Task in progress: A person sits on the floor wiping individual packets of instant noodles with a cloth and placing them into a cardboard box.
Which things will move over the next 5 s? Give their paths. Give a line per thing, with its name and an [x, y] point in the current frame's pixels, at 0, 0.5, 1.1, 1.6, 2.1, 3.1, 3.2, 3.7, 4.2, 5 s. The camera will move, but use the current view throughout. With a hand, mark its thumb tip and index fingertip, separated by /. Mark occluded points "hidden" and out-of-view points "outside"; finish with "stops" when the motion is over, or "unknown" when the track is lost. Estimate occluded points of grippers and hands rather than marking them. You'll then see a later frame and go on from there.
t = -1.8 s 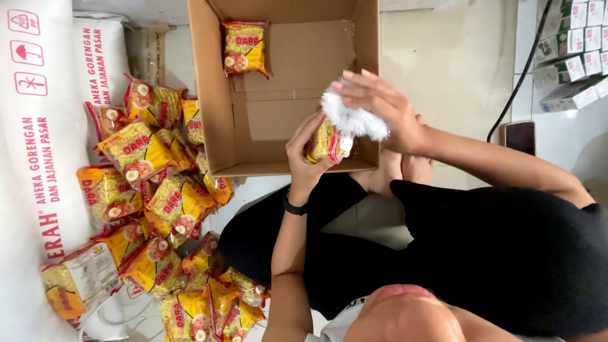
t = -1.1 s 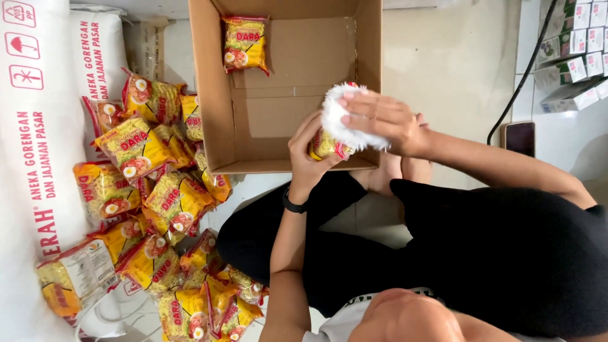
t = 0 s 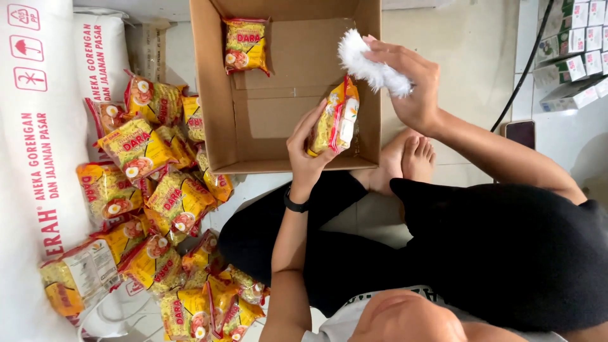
yellow instant noodle packet: [335, 121] [330, 133] [331, 137] [316, 146] [327, 144] [330, 144] [330, 145] [331, 133] [323, 105] [316, 113]
fluffy white cloth: [371, 65] [351, 99] [360, 105] [346, 122] [345, 117] [356, 128] [356, 127] [362, 124] [337, 138] [352, 108]
left hand: [336, 148]/[322, 105] [346, 146]/[325, 108] [346, 145]/[327, 108] [322, 151]/[320, 132] [343, 146]/[329, 118] [348, 145]/[337, 111] [349, 144]/[336, 110] [345, 144]/[335, 105] [318, 135]/[311, 96] [289, 129]/[302, 104]
right hand: [376, 67]/[368, 56] [352, 123]/[342, 111] [362, 133]/[351, 120] [354, 156]/[333, 141] [352, 125]/[335, 118] [362, 121]/[341, 121] [362, 123]/[343, 120] [364, 123]/[354, 114] [345, 148]/[341, 150] [351, 107]/[340, 73]

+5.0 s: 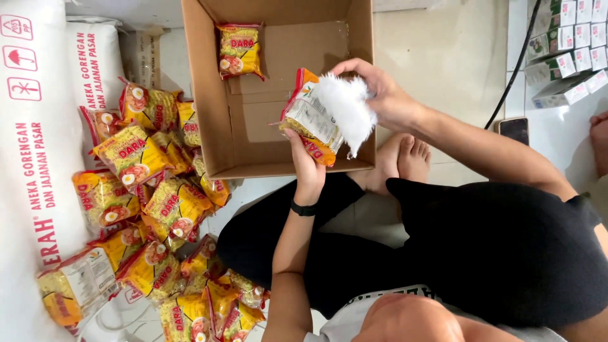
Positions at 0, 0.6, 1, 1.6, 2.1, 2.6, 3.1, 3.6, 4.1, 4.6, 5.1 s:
yellow instant noodle packet: [312, 116] [315, 117] [311, 117] [316, 116] [315, 108] [317, 118] [320, 122] [322, 123] [325, 125] [331, 136] [328, 129]
fluffy white cloth: [347, 110] [375, 28] [343, 117] [334, 150] [328, 134] [335, 132] [347, 110] [337, 117] [339, 110] [338, 92] [341, 116]
left hand: [285, 133]/[298, 107] [282, 137]/[291, 113] [282, 124]/[297, 110] [280, 123]/[299, 107] [281, 131]/[307, 112] [288, 125]/[313, 106] [285, 123]/[303, 109] [289, 128]/[309, 107] [298, 133]/[306, 111] [308, 147]/[315, 115] [306, 137]/[314, 114]
right hand: [345, 109]/[334, 76] [410, 46]/[389, 28] [342, 127]/[331, 119] [341, 162]/[319, 147] [335, 170]/[318, 167] [335, 150]/[332, 136] [352, 122]/[341, 103] [343, 135]/[326, 131] [344, 120]/[336, 119] [360, 96]/[338, 96] [346, 131]/[342, 126]

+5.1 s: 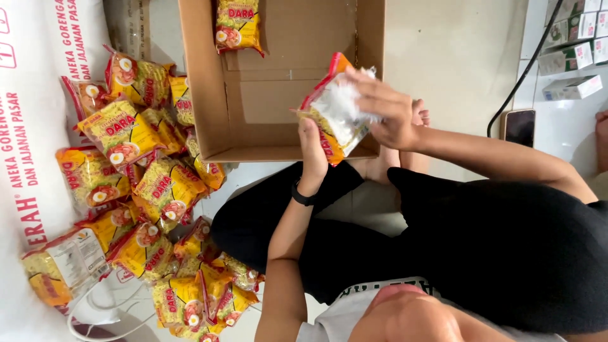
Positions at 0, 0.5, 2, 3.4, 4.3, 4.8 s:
yellow instant noodle packet: [333, 110] [326, 110] [309, 99] [321, 97] [310, 97] [308, 104]
fluffy white cloth: [350, 97] [348, 99] [317, 147] [331, 133] [332, 113] [338, 101]
left hand: [309, 118]/[319, 94] [307, 115]/[305, 94] [270, 115]/[307, 84] [291, 95]/[323, 85] [278, 103]/[313, 87] [276, 107]/[306, 88]
right hand: [353, 113]/[350, 108] [362, 104]/[352, 105] [319, 161]/[315, 158] [332, 128]/[332, 126] [330, 131]/[320, 123] [340, 131]/[324, 120]

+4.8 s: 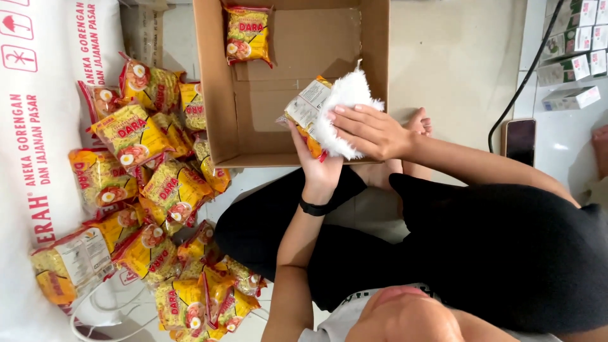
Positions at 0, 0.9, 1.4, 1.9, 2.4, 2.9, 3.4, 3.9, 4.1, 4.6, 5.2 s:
yellow instant noodle packet: [316, 114] [317, 113] [318, 111] [339, 76] [337, 95] [335, 97] [343, 94] [345, 97] [348, 93] [348, 91] [352, 104]
fluffy white cloth: [347, 112] [353, 131] [354, 129] [395, 76] [397, 68] [372, 87] [368, 101] [382, 93] [359, 127] [359, 125] [381, 79]
left hand: [285, 117]/[314, 99] [286, 109]/[315, 100] [288, 106]/[316, 100] [317, 115]/[311, 95] [320, 127]/[312, 100] [339, 129]/[322, 107] [363, 134]/[328, 107] [354, 124]/[322, 105] [356, 124]/[328, 103] [353, 122]/[333, 106] [351, 124]/[343, 110]
right hand: [348, 141]/[332, 130] [370, 143]/[371, 134] [365, 133]/[372, 132] [383, 86]/[392, 91] [408, 54]/[383, 65] [371, 89]/[374, 81] [365, 112]/[366, 107] [374, 105]/[376, 91] [372, 136]/[353, 129] [362, 142]/[347, 134] [379, 100]/[373, 81]

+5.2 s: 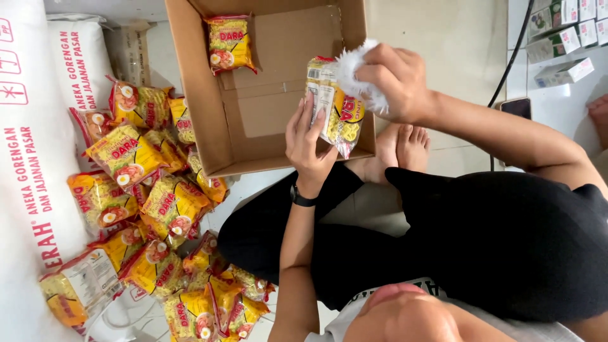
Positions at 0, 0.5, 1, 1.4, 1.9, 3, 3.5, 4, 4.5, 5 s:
yellow instant noodle packet: [334, 105] [336, 101] [327, 100] [323, 100] [321, 100] [317, 100] [312, 96] [315, 90] [310, 89] [309, 86]
fluffy white cloth: [360, 76] [364, 97] [355, 95] [350, 88] [342, 102] [350, 86] [343, 116] [334, 136] [329, 125] [332, 114]
left hand: [336, 124]/[324, 111] [334, 125]/[327, 111] [336, 125]/[309, 111] [332, 125]/[303, 109] [334, 126]/[300, 111] [340, 135]/[300, 114] [297, 125]/[290, 106] [297, 118]/[303, 106] [302, 117]/[299, 105] [306, 119]/[298, 107]
right hand: [360, 97]/[353, 78] [356, 112]/[347, 106] [347, 111]/[340, 107] [347, 107]/[343, 104] [341, 118]/[336, 111] [350, 111]/[351, 106] [340, 130]/[345, 130] [330, 150]/[334, 151] [329, 139]/[331, 139] [332, 130]/[331, 128]

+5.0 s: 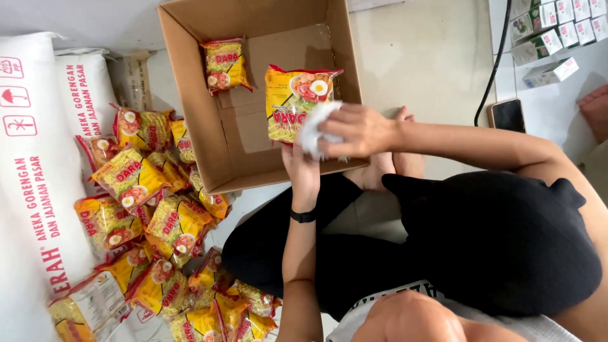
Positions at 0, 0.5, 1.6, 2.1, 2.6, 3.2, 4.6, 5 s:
yellow instant noodle packet: [299, 105] [306, 112] [317, 113] [320, 115] [325, 116] [309, 126] [283, 113] [301, 112]
fluffy white cloth: [320, 130] [335, 96] [345, 113] [334, 135] [335, 151] [345, 97] [341, 115] [351, 101]
left hand: [298, 136]/[290, 125] [308, 136]/[299, 121] [310, 135]/[304, 121] [300, 135]/[317, 125] [296, 133]/[321, 128] [294, 143]/[321, 138] [254, 128]/[289, 128] [279, 125]/[304, 119]
right hand: [321, 145]/[320, 142] [331, 116]/[334, 113] [350, 133]/[346, 123] [336, 151]/[337, 143] [336, 159]/[336, 162] [348, 119]/[347, 118] [329, 105]/[342, 104] [343, 113]/[337, 97]

